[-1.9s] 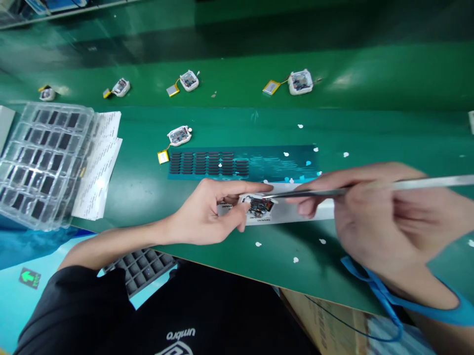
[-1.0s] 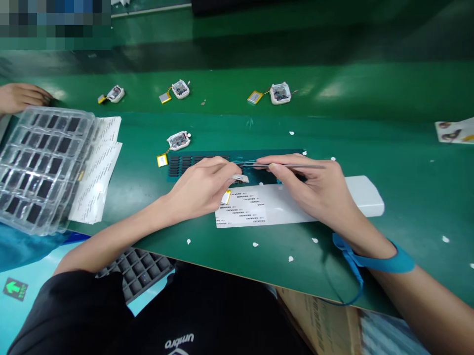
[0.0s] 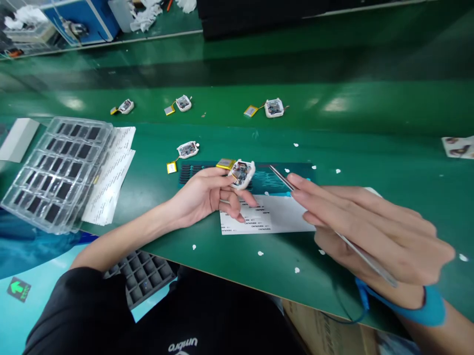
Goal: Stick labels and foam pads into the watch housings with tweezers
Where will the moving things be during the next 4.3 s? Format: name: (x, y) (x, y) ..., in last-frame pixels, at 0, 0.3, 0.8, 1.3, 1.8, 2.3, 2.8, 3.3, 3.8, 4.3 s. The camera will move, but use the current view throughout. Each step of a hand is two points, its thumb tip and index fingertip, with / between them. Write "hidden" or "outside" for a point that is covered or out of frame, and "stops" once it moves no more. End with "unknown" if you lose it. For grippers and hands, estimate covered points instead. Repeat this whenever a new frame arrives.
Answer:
metal tweezers: (333, 227) (315, 250) (290, 244) (290, 238) (297, 236) (304, 236) (310, 237) (306, 238) (326, 232) (309, 220)
white watch housing with yellow battery: (241, 174) (241, 175) (233, 177) (235, 174) (233, 172) (184, 112) stops
white watch housing with yellow battery: (184, 104) (184, 104) (184, 104) (184, 104) (184, 104) (166, 102) (162, 144) (162, 153) stops
white watch housing with yellow battery: (274, 108) (274, 108) (274, 108) (274, 108) (274, 108) (274, 108) (274, 108) (245, 110) (240, 128) (264, 205)
left hand: (240, 173)/(238, 182) (245, 177)/(239, 180) (255, 180)/(228, 185) (243, 180)/(238, 160) (247, 184)/(243, 163) (176, 106)/(175, 101) (166, 135)/(167, 130) (239, 121)/(247, 107) (252, 120)/(244, 136) (278, 196)/(269, 198)
right hand: (304, 205)/(293, 189) (291, 229)/(273, 215) (276, 231)/(255, 224) (279, 226)/(260, 208) (284, 223)/(262, 205) (285, 212)/(276, 206) (291, 216)/(275, 210) (283, 213)/(274, 209) (297, 204)/(282, 207) (277, 200)/(278, 203)

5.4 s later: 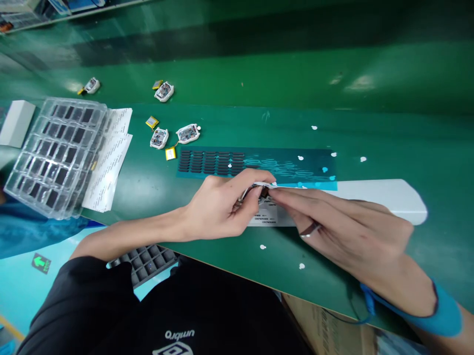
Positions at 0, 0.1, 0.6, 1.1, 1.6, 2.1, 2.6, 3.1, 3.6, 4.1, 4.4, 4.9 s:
metal tweezers: (311, 230) (321, 227) (332, 223) (305, 218) (313, 216) (306, 227) (283, 230) (307, 195) (401, 181) (333, 178) stops
white watch housing with yellow battery: (258, 192) (258, 196) (254, 198) (253, 199) (253, 198) (255, 196) (255, 205) (259, 207) (268, 213) hidden hidden hidden
left hand: (257, 192)/(271, 185) (257, 193)/(271, 188) (258, 197)/(272, 194) (258, 204)/(268, 204) (256, 201)/(268, 200) (256, 202)/(260, 187) (260, 205)/(256, 198) (267, 214)/(261, 209) (275, 220)/(281, 213) (250, 210)/(269, 215) (247, 207)/(267, 212) (247, 206)/(265, 211)
right hand: (294, 199)/(268, 187) (292, 197)/(267, 191) (290, 195)/(266, 198) (281, 196)/(265, 192) (310, 188)/(287, 180) (304, 207)/(279, 190) (290, 210)/(268, 196) (268, 202)/(265, 204) (395, 143)/(340, 198) (304, 164)/(309, 206) (303, 171)/(312, 212) (305, 171)/(309, 209)

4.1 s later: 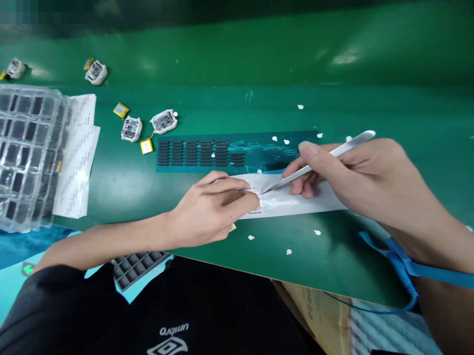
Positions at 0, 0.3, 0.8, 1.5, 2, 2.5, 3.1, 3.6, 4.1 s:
metal tweezers: (318, 163) (315, 165) (316, 165) (362, 169) (354, 169) (337, 179) (315, 156) (295, 165) (328, 179)
white watch housing with yellow battery: hidden hidden hidden (253, 193) (251, 196) (241, 197) (225, 162) (238, 170) (223, 184)
left hand: (235, 202)/(255, 206) (232, 200)/(252, 203) (232, 198)/(251, 202) (260, 209)/(275, 180) (253, 208)/(272, 180) (247, 191)/(260, 185) (227, 160)/(223, 167) (234, 169)/(236, 168) (221, 166)/(238, 164)
right hand: (288, 149)/(295, 194) (287, 157)/(298, 200) (289, 157)/(295, 198) (324, 159)/(299, 174) (314, 160)/(288, 179) (306, 172)/(277, 190) (278, 158)/(260, 158) (262, 164)/(243, 162) (295, 164)/(280, 141)

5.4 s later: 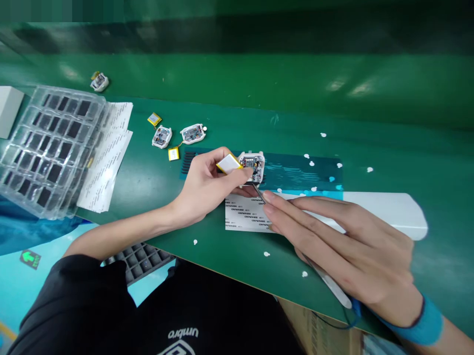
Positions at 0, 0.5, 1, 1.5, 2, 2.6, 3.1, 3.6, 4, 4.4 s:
metal tweezers: (301, 246) (300, 242) (320, 241) (325, 267) (321, 277) (359, 250) (319, 247) (312, 245) (346, 234) (326, 240)
white watch housing with yellow battery: (252, 168) (254, 169) (255, 167) (220, 75) (205, 76) stops
white watch housing with yellow battery: (193, 133) (193, 133) (193, 133) (193, 133) (191, 135) (283, 218) (267, 209) (270, 208) (270, 211) (265, 218)
left hand: (278, 172)/(234, 175) (260, 173)/(255, 157) (260, 175)/(257, 155) (222, 84)/(222, 70) (196, 142)/(196, 133) (301, 222)/(312, 205) (271, 206)/(291, 192) (269, 199)/(290, 197) (271, 205)/(286, 202) (274, 214)/(276, 217)
right hand: (287, 222)/(261, 212) (283, 215)/(267, 198) (289, 211)/(277, 194) (295, 226)/(275, 223) (297, 236)/(273, 235) (306, 209)/(318, 194) (290, 205)/(278, 198) (290, 207)/(283, 205) (292, 204)/(293, 212) (287, 208)/(282, 211)

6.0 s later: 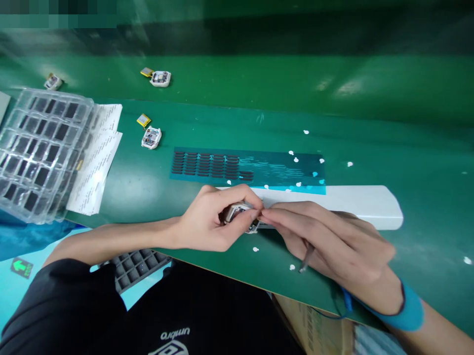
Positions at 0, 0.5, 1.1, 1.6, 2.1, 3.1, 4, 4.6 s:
metal tweezers: (307, 254) (306, 257) (295, 248) (276, 251) (307, 257) (336, 192) (377, 172) (349, 196)
white watch housing with yellow battery: (243, 217) (245, 223) (245, 218) (245, 216) (246, 226) (262, 227) (250, 211) (259, 211)
left hand: (257, 211)/(256, 219) (265, 218)/(253, 221) (254, 214)/(249, 205) (248, 214)/(250, 210) (253, 225)/(257, 231) (254, 221)/(260, 225) (258, 212)/(262, 212) (257, 225)/(280, 206)
right hand: (283, 220)/(264, 213) (275, 221)/(261, 213) (294, 227)/(264, 203) (279, 222)/(257, 214) (274, 222)/(259, 222) (305, 188)/(307, 220) (338, 166)/(330, 182) (293, 193)/(290, 209)

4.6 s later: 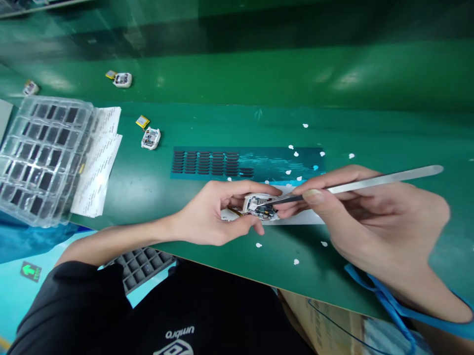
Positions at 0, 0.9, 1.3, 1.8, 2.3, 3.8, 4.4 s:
metal tweezers: (348, 186) (332, 183) (335, 186) (308, 171) (297, 184) hidden (292, 242)
white watch housing with yellow battery: (260, 207) (256, 207) (256, 209) (240, 169) (248, 178) (231, 163) (234, 170)
left hand: (258, 220)/(280, 200) (252, 222)/(277, 200) (250, 213)/(276, 208) (235, 164)/(246, 165) (233, 175)/(248, 177) (253, 166)/(222, 171) (260, 176)/(224, 179)
right hand: (293, 186)/(290, 202) (286, 185)/(281, 198) (286, 187)/(285, 202) (280, 171)/(267, 172) (272, 177)/(256, 174) unknown

